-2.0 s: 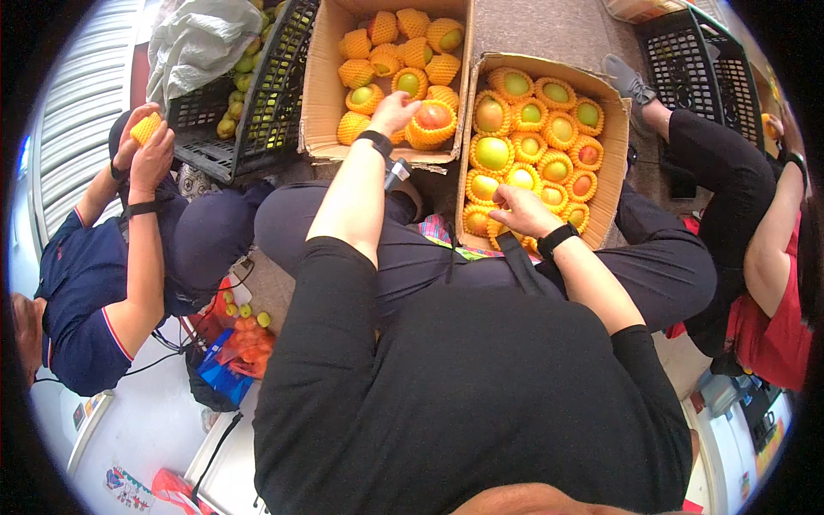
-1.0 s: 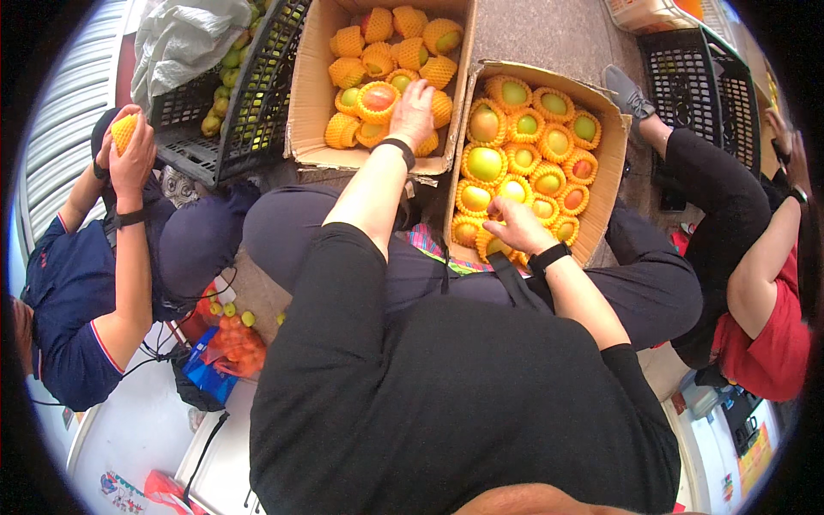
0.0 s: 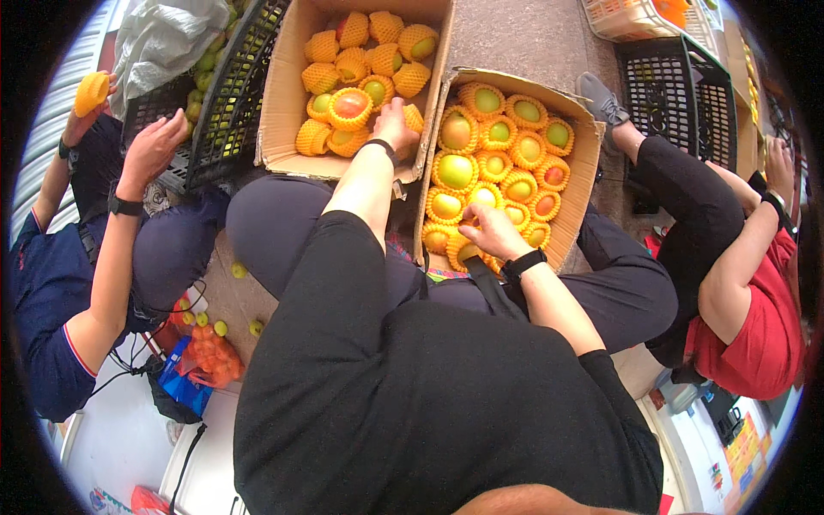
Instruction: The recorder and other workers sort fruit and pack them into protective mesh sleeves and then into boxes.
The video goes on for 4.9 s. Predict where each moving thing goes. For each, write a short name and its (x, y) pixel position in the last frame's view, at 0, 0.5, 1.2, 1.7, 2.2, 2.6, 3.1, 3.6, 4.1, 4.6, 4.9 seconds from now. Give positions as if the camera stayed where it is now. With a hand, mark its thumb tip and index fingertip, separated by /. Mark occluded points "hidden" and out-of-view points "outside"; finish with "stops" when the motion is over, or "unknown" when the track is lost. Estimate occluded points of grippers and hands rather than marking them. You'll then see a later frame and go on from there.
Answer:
red-orange mango in yellow mesh sleeve: (409, 120) (465, 148) (491, 176) (546, 181) (531, 239) (531, 241) (534, 247) (539, 256) (547, 269) stops
left hand: (416, 132)/(402, 102) (440, 106)/(465, 135) (489, 161)/(480, 149) (505, 213)/(502, 190) (491, 255)/(504, 232) (485, 258)/(502, 234) (470, 204)/(469, 195) (212, 468)/(176, 417) unknown
right hand: (463, 229)/(469, 217) (466, 185)/(502, 126) (476, 196)/(498, 139) (539, 194)/(556, 161) (536, 262)/(536, 230) (533, 269)/(530, 231) (509, 271)/(510, 258) (491, 241)/(501, 232) (594, 309)/(693, 167) unknown

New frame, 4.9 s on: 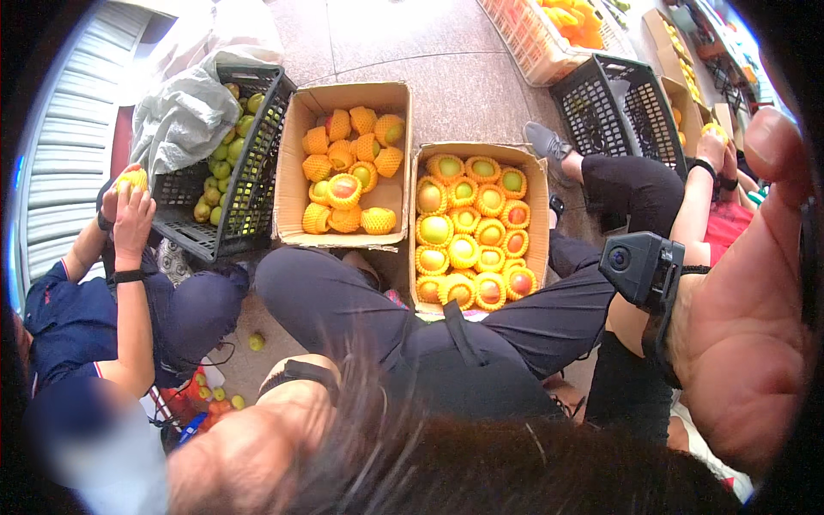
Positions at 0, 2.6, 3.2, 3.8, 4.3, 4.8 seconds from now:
green mango in yellow mesh sleeve: (377, 220) (377, 220) (377, 220) (382, 221) (379, 221) (367, 183)
left hand: outside (355, 494)/(397, 474) (355, 130)/(358, 133) (385, 238)/(381, 213) (379, 242)/(369, 213) (368, 189)/(364, 180)
right hand: (647, 195)/outside (688, 321)/(736, 131) (505, 225)/(503, 184) (459, 265)/(461, 246) (453, 262)/(455, 244) (443, 241)/(448, 221)

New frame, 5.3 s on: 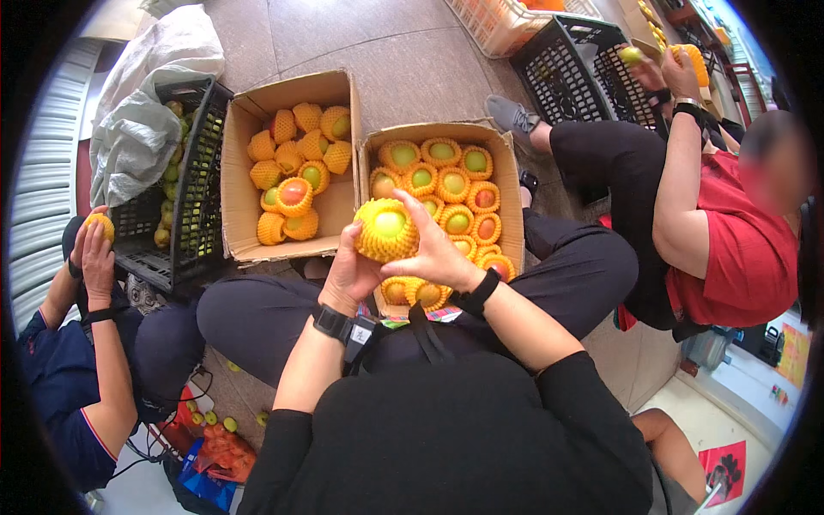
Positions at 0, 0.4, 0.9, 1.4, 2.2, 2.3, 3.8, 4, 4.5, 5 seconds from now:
green mango in yellow mesh sleeve: (385, 229) (414, 221) (391, 229) (391, 233) (395, 279) (395, 279) (412, 284) (410, 288) stops
yellow-orange mango in yellow mesh sleeve: (429, 292) (429, 292) (429, 292) (429, 292) (426, 289) (426, 289) (441, 253) (439, 253) (435, 253) (432, 260)
left hand: (359, 218)/(390, 207) (373, 213)/(388, 215) (393, 220)/(382, 208) (404, 226)/(388, 218) (402, 278)/(383, 247) (401, 276)/(380, 247) (421, 288)/(404, 253) (414, 295)/(401, 263) (412, 298)/(412, 274) (415, 295)/(409, 271)
right hand: (388, 268)/(401, 189) (421, 213)/(412, 200) (404, 224)/(404, 211) (389, 265)/(403, 203) (418, 302)/(410, 260) (420, 305)/(411, 264) (437, 241)/(438, 238) (433, 241)/(435, 240) (429, 245)/(435, 241) (422, 254)/(430, 238)

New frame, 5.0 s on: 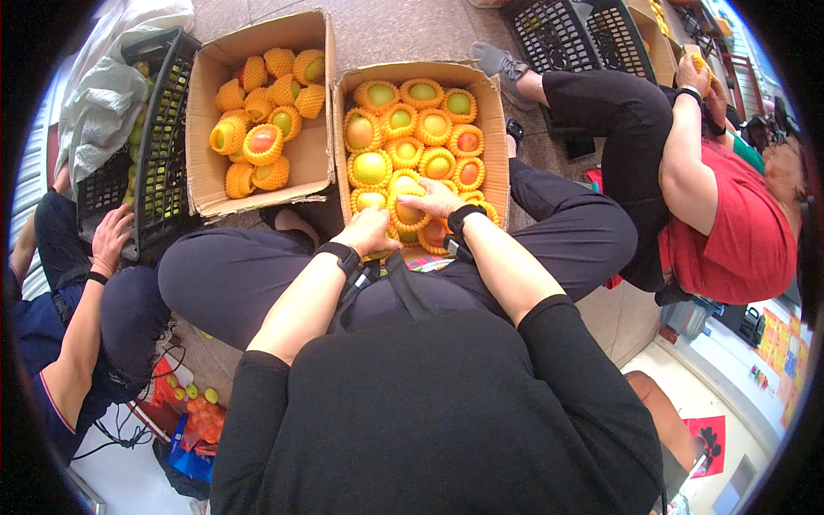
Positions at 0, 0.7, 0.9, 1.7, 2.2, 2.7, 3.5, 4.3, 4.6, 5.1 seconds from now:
red-orange mango in yellow mesh sleeve: (477, 217) (477, 217) (477, 217) (477, 217) (477, 217) (466, 224) (453, 230) stops
yellow-orange mango in yellow mesh sleeve: (409, 206) (395, 193) (381, 184) (375, 190) (377, 194) (375, 196) stops
reddish mango in yellow mesh sleeve: (438, 233) (438, 233) (435, 231) (413, 235) stops
left hand: (391, 245)/(385, 219) (404, 210)/(378, 174) (398, 199)/(365, 172) (385, 208)/(366, 165) (386, 204)/(365, 163) (395, 202)/(389, 170) (363, 181)/(368, 172) (296, 146)/(298, 143) (270, 150)/(258, 146) (292, 154)/(257, 135)
right hand: (398, 200)/(407, 184) (407, 209)/(428, 191) (421, 226)/(434, 202) (415, 238)/(402, 212) (436, 195)/(443, 175) (455, 231)/(468, 207) (446, 226)/(457, 213) (400, 206)/(409, 194) (412, 197)/(420, 187) (428, 187)/(434, 183)

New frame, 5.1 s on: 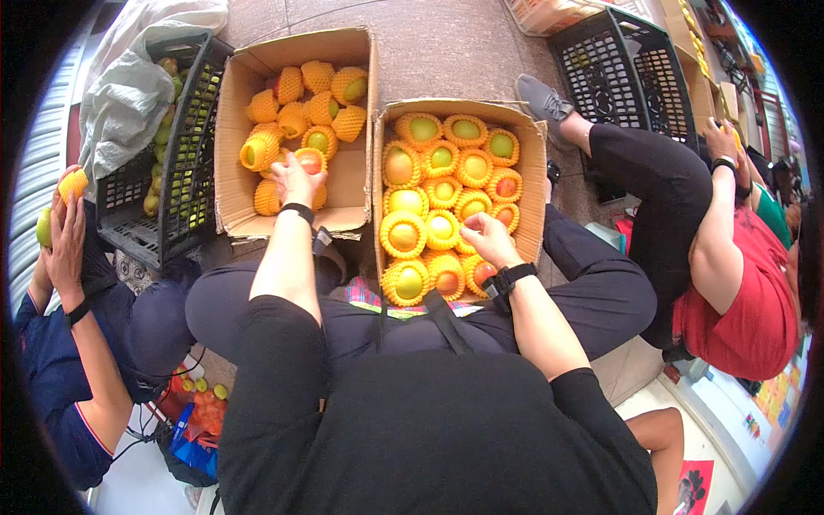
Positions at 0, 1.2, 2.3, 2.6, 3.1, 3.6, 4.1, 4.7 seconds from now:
red-blushed mango in yellow mesh sleeve: (308, 165) (448, 228) (439, 241) (441, 237) (440, 235) (424, 220) (403, 218) (405, 202)
left hand: (324, 176)/(288, 152) (410, 246)/(412, 213) (405, 275)/(417, 212) unknown
right hand: (461, 230)/(467, 224) (442, 219)/(455, 202) (434, 259)/(447, 220) (434, 256)/(449, 205) (430, 257)/(451, 208) (423, 244)/(449, 203) (434, 234)/(451, 229) (431, 208)/(443, 188)

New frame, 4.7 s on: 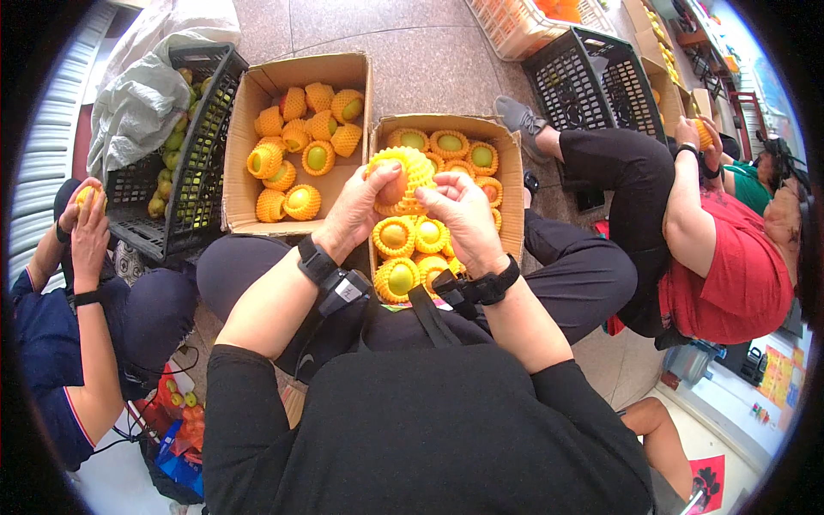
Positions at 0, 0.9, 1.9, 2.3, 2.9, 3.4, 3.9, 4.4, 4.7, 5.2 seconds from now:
red-blushed mango in yellow mesh sleeve: (400, 180) (424, 192) (401, 177) (416, 178) (404, 172) (421, 176) (416, 175) (425, 183) (420, 201) (418, 199)
left hand: (396, 165)/(408, 161) (432, 206)/(415, 160) (385, 148)/(411, 155) (390, 148)/(402, 149) (388, 156)/(409, 154) (398, 152)/(411, 153) (404, 162)/(419, 166) (409, 165)/(417, 160) (419, 171)/(435, 183) (409, 167)/(429, 182)
right hand: (421, 190)/(432, 178) (457, 166)/(452, 163) (416, 201)/(417, 195) (449, 183)/(448, 177) (427, 198)/(431, 189) (453, 174)/(448, 171) (427, 182)/(463, 143) (412, 199)/(442, 152) (441, 168)/(433, 157) (398, 217)/(431, 162)

